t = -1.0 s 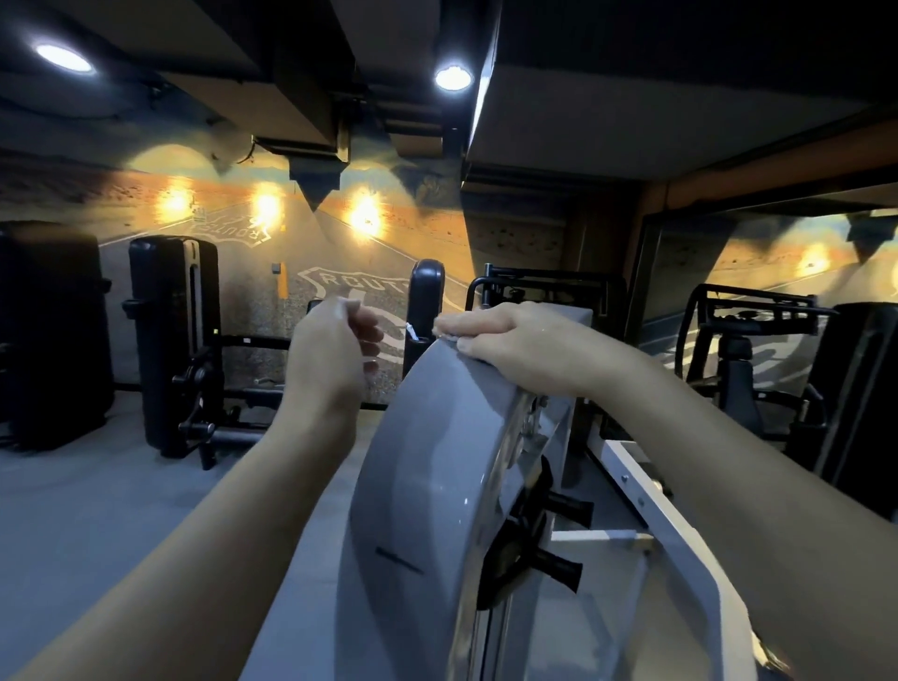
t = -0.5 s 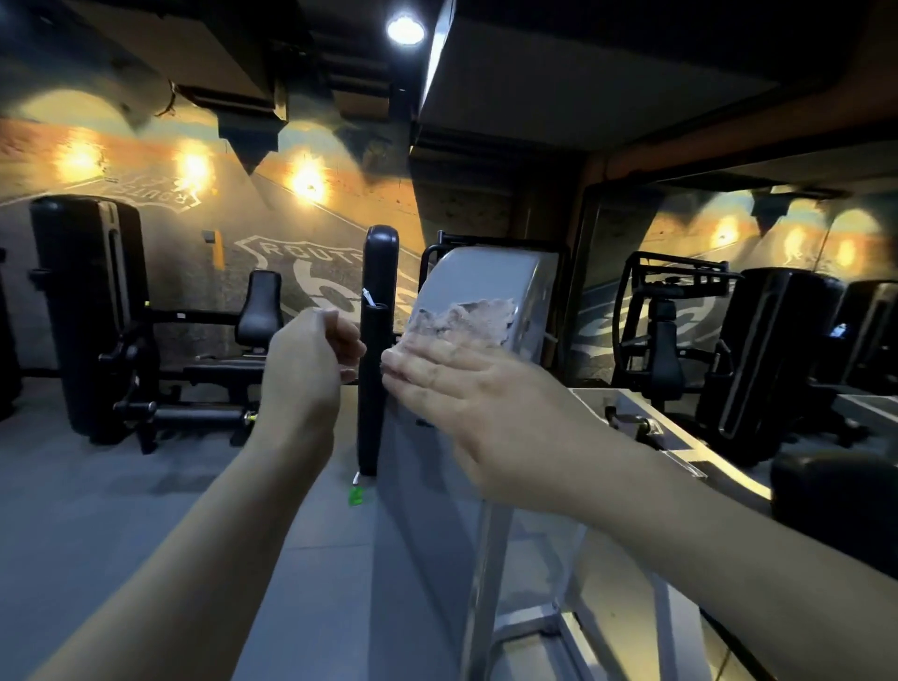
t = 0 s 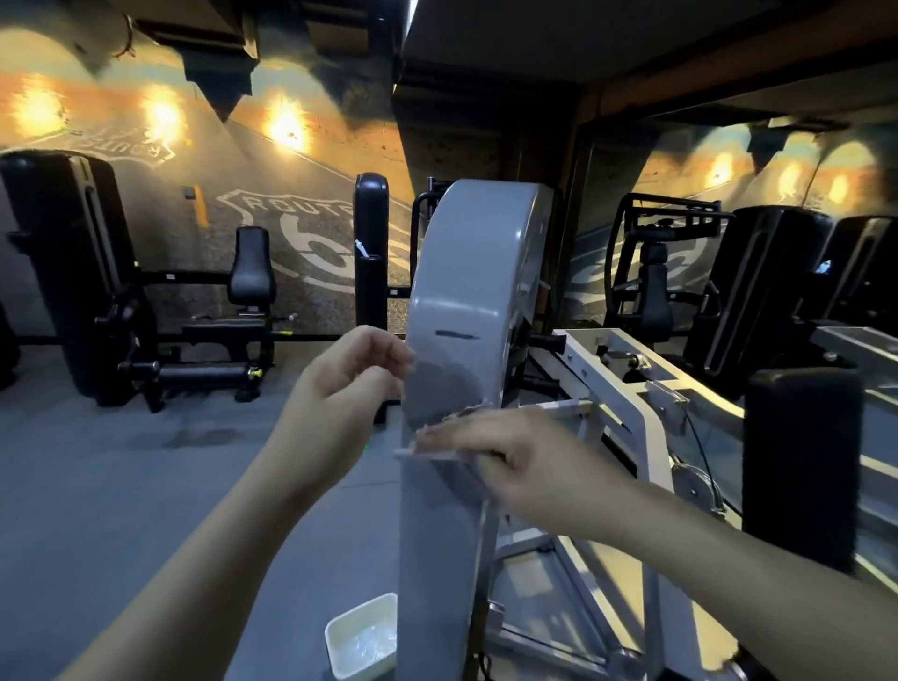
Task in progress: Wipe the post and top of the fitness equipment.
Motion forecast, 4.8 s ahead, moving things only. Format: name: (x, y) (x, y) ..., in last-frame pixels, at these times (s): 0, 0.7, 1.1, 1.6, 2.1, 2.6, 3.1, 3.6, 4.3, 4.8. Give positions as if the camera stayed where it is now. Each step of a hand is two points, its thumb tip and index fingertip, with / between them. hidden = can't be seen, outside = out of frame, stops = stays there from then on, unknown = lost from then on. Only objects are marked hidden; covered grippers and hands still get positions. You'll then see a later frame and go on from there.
small grey cleaning cloth: (442, 433) (514, 429) (528, 448) (545, 455) (559, 408) (572, 371) (501, 198) (484, 193) (459, 186) (449, 403)
left hand: (389, 391)/(411, 369) (496, 433)/(485, 391) (497, 427)/(499, 443) (475, 397)/(485, 409) (546, 414)/(533, 433) (580, 327)/(567, 341) (425, 216)/(425, 240) (362, 236)/(388, 249) (375, 281)/(394, 298) (356, 409)/(384, 410)
right hand: (480, 438)/(421, 439) (533, 411)/(512, 399) (556, 431)/(537, 408) (570, 404)/(542, 400) (566, 434)/(552, 417) (575, 366)/(576, 325) (512, 179)/(496, 197) (473, 168)/(452, 160) (425, 222)/(412, 203) (439, 451)/(412, 428)

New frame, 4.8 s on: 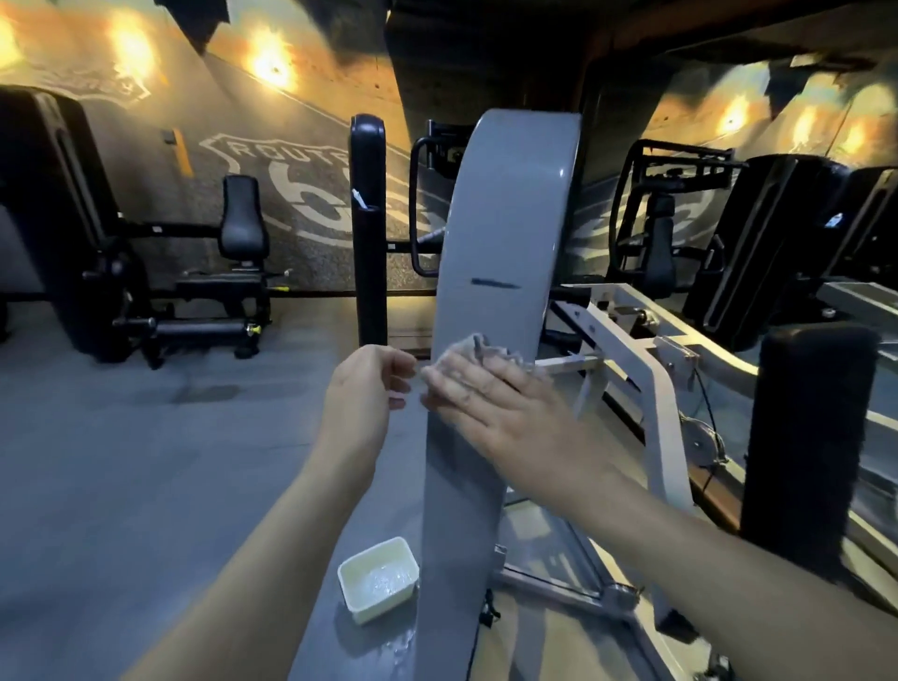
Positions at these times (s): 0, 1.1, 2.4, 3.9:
small grey cleaning cloth: (480, 359) (265, 604) (343, 382) (355, 549)
left hand: (381, 367)/(412, 367) (237, 609)/(242, 600) (348, 354)/(344, 366) (372, 531)/(370, 534)
right hand: (472, 409)/(440, 386) (279, 558)/(284, 571) (354, 386)/(355, 387) (343, 575)/(342, 574)

